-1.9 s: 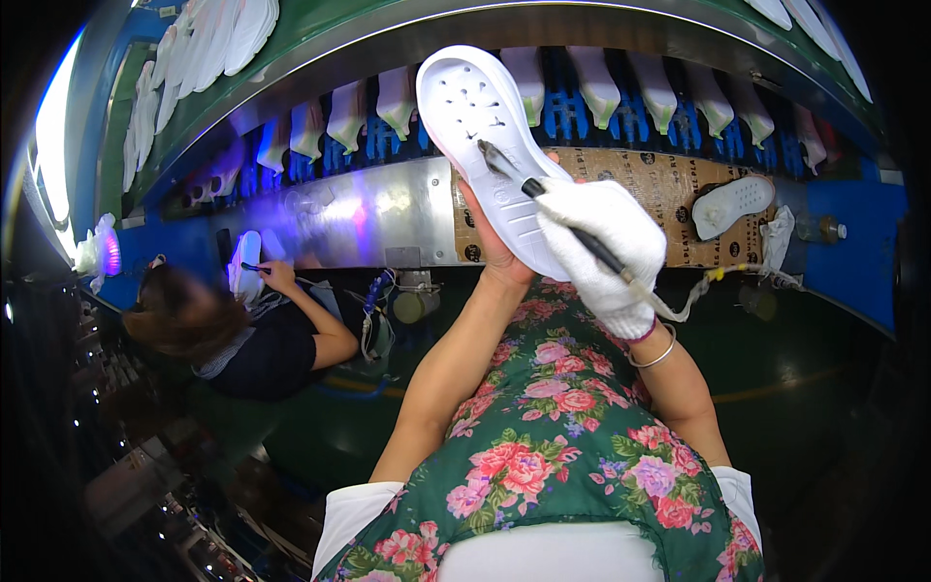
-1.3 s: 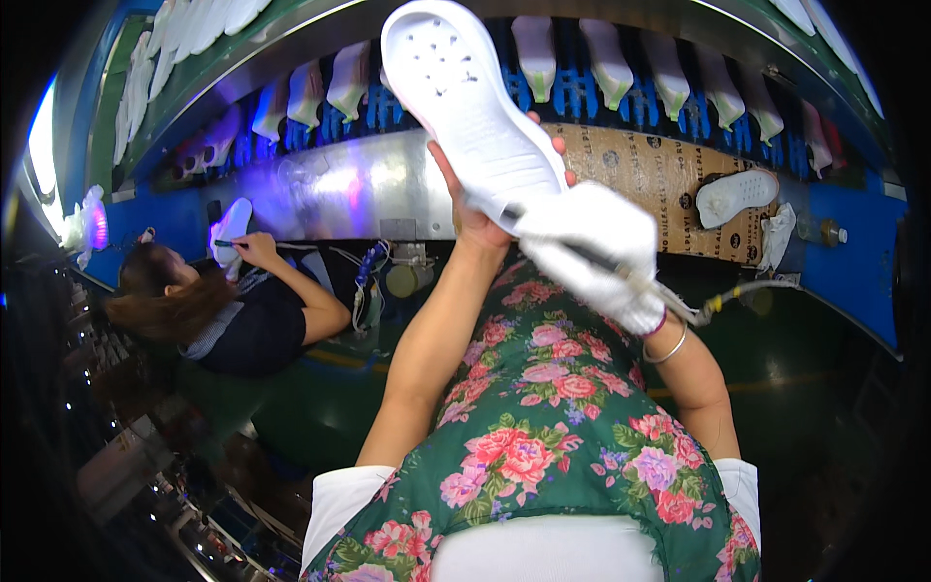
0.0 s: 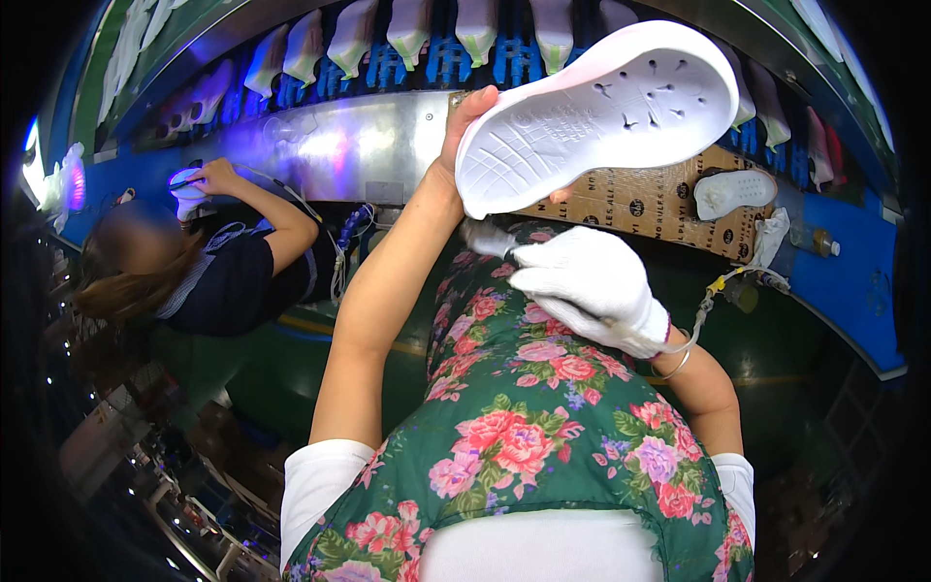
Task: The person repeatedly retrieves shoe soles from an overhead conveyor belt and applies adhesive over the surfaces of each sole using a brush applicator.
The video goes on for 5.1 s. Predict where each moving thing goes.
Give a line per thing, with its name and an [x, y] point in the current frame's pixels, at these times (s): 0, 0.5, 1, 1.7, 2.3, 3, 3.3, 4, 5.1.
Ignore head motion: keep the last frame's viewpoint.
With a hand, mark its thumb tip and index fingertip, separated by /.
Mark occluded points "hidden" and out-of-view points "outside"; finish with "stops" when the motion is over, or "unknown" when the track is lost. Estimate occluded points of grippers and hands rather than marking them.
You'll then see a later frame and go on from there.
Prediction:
white shoe sole: [596, 119] [593, 102] [537, 97] [541, 89] [450, 63] outside outside outside outside
white shoe sole: hidden hidden hidden hidden hidden outside outside outside [405, 202]
glue brush with hose: [541, 268] [564, 231] [571, 205] [525, 254] [612, 227] [592, 204] [591, 208] [594, 202] [573, 150]
left hand: [468, 79]/[583, 100] [459, 75]/[575, 83] [442, 86]/[549, 88] [440, 74]/[542, 76] [340, 86]/[487, 44] outside outside outside [328, 134]/[295, 89]
right hand: [542, 286]/[520, 271] [551, 253]/[548, 234] [567, 220]/[562, 196] [537, 269]/[521, 257] [629, 244]/[627, 220] [597, 202]/[596, 186] [587, 203]/[587, 187] [595, 202]/[593, 187] [599, 163]/[590, 133]

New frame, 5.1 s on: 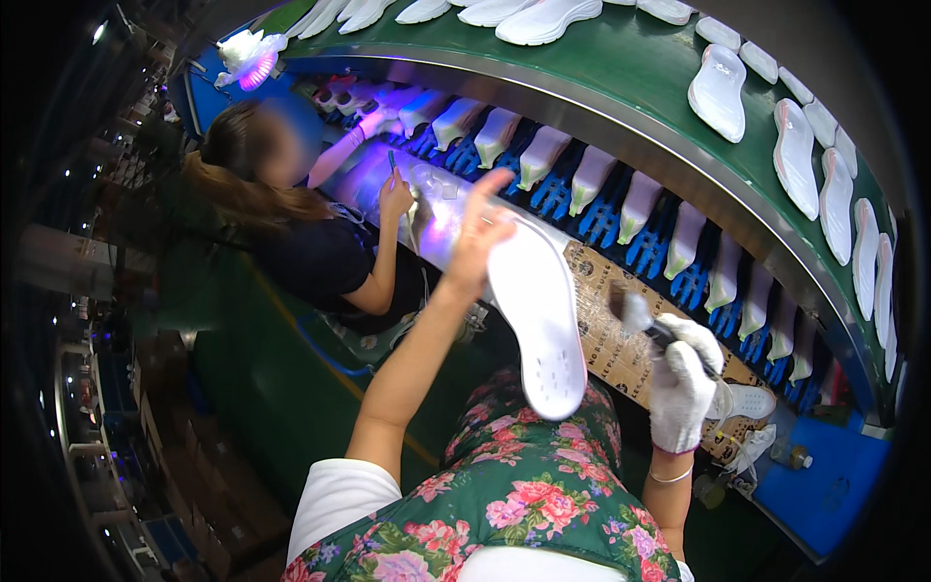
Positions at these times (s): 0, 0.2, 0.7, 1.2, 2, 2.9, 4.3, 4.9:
white shoe sole: [538, 313] [571, 363] [601, 329] [607, 328] [576, 281] [581, 242] [615, 322] [614, 304]
glue brush with hose: [663, 336] [624, 336] [650, 326] [624, 341] [617, 336] [600, 362] [584, 367] [586, 366]
left hand: [510, 229]/[502, 176] [571, 285]/[592, 275] [550, 286]/[632, 329] [570, 288]/[628, 301] [518, 245]/[608, 274] [525, 204]/[612, 247] [662, 303]/[634, 299] [660, 290]/[629, 284]
right hand: [674, 350]/[677, 330] [626, 350]/[630, 331] [645, 333]/[656, 313] [624, 350]/[631, 336] [600, 359]/[604, 338] [591, 375]/[594, 359] [577, 379]/[576, 365] [582, 382]/[581, 367]

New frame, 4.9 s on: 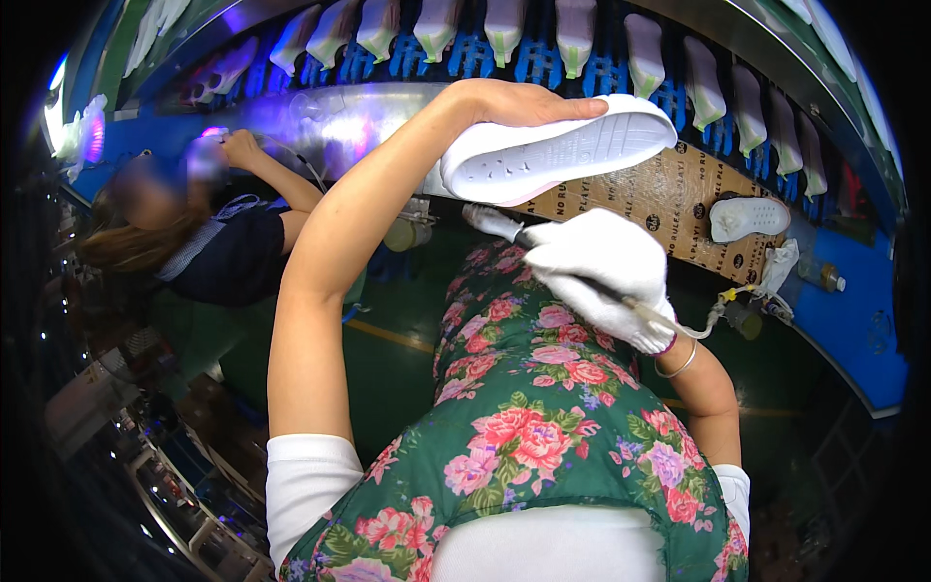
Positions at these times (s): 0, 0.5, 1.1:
white shoe sole: [559, 153] [557, 128] [552, 171]
glue brush with hose: [545, 250] [627, 187] [602, 216]
left hand: [615, 116]/[575, 119] [535, 55]/[593, 95] [475, 138]/[546, 134]
right hand: [549, 270]/[536, 256] [626, 199]/[625, 174] [595, 228]/[593, 209]

